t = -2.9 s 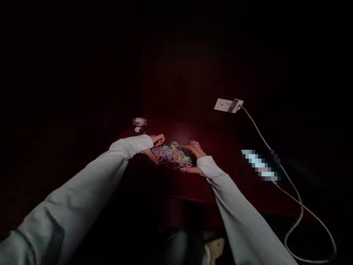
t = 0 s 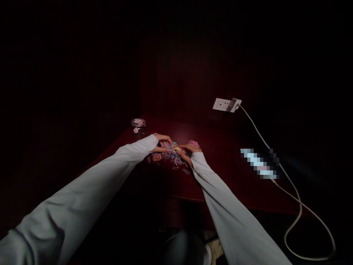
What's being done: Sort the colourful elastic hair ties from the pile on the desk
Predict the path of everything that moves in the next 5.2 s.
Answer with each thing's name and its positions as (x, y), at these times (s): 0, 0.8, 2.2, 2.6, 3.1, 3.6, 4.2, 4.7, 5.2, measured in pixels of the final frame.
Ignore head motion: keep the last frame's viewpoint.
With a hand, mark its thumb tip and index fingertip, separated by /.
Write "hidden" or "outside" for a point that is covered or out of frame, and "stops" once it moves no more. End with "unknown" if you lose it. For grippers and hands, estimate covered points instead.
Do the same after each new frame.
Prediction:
left hand: (170, 150)/(171, 147) (168, 145)/(168, 144) (166, 137)/(171, 139) (170, 144)/(176, 141) (172, 145)/(179, 143) (171, 143)/(180, 143) (170, 136)/(172, 132) (168, 131)/(172, 130) (176, 142)/(182, 139)
right hand: (176, 151)/(175, 147) (181, 150)/(177, 147) (182, 150)/(178, 146) (183, 143)/(180, 145) (186, 142)/(179, 142) (172, 179)/(176, 145) (178, 142)/(178, 141) (182, 139)/(177, 138) (194, 137)/(182, 141)

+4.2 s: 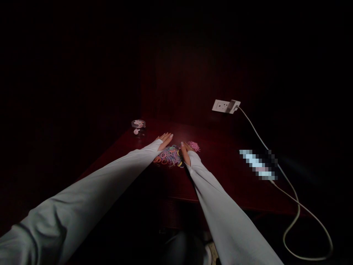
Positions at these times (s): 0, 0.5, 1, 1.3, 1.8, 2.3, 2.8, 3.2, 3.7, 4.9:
left hand: (170, 137)/(172, 133) (168, 132)/(172, 131) (175, 142)/(181, 140) (176, 161)/(180, 152) (174, 151)/(178, 147) (171, 148)/(173, 145) (169, 145)/(174, 141) (171, 150)/(176, 144) (171, 153)/(175, 145) (169, 147)/(173, 143)
right hand: (178, 143)/(178, 142) (182, 140)/(177, 139) (193, 138)/(182, 141) (193, 137)/(183, 143) (187, 139)/(178, 146) (181, 144)/(177, 147) (181, 149)/(178, 149) (180, 149)/(178, 150) (181, 150)/(179, 150) (179, 154)/(178, 152)

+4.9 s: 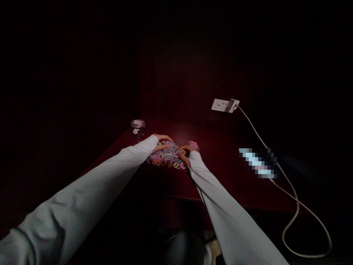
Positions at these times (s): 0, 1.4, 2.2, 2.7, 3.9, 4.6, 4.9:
left hand: (169, 146)/(172, 143) (167, 149)/(169, 151) (173, 153)/(173, 153) (174, 148)/(172, 150) stops
right hand: (178, 153)/(178, 151) (172, 156)/(173, 155) (172, 155)/(174, 155) (172, 156)/(173, 151) (172, 154)/(173, 155) stops

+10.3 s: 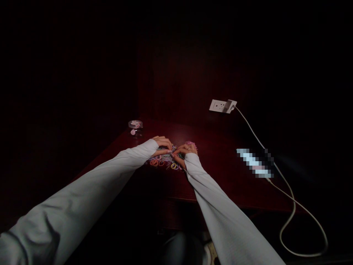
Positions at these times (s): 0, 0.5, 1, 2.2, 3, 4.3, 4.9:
left hand: (172, 151)/(171, 153) (172, 150)/(171, 151) (172, 150)/(171, 152) (173, 150)/(172, 152) (173, 151)/(171, 152) (167, 138)/(166, 140) (171, 147)/(170, 149)

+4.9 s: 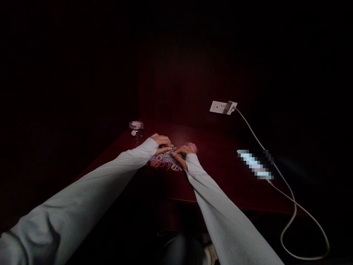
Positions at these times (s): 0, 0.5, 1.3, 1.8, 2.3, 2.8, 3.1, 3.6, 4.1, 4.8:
small pink hair tie: (172, 153) (188, 145) (190, 146) hidden hidden hidden hidden hidden hidden hidden
left hand: (172, 149)/(170, 150) (170, 147)/(169, 147) (169, 148)/(168, 146) (168, 161)/(171, 147) (168, 156)/(171, 149) (170, 147)/(171, 145) (171, 148)/(172, 145) (170, 150)/(172, 147) (170, 158)/(171, 151) (169, 149)/(171, 147)
right hand: (170, 152)/(172, 154) (187, 143)/(188, 147) (197, 142)/(195, 144) (183, 148)/(180, 147) (183, 148)/(180, 148) (184, 148)/(181, 148) (184, 149)/(180, 149) (182, 149)/(179, 149) stops

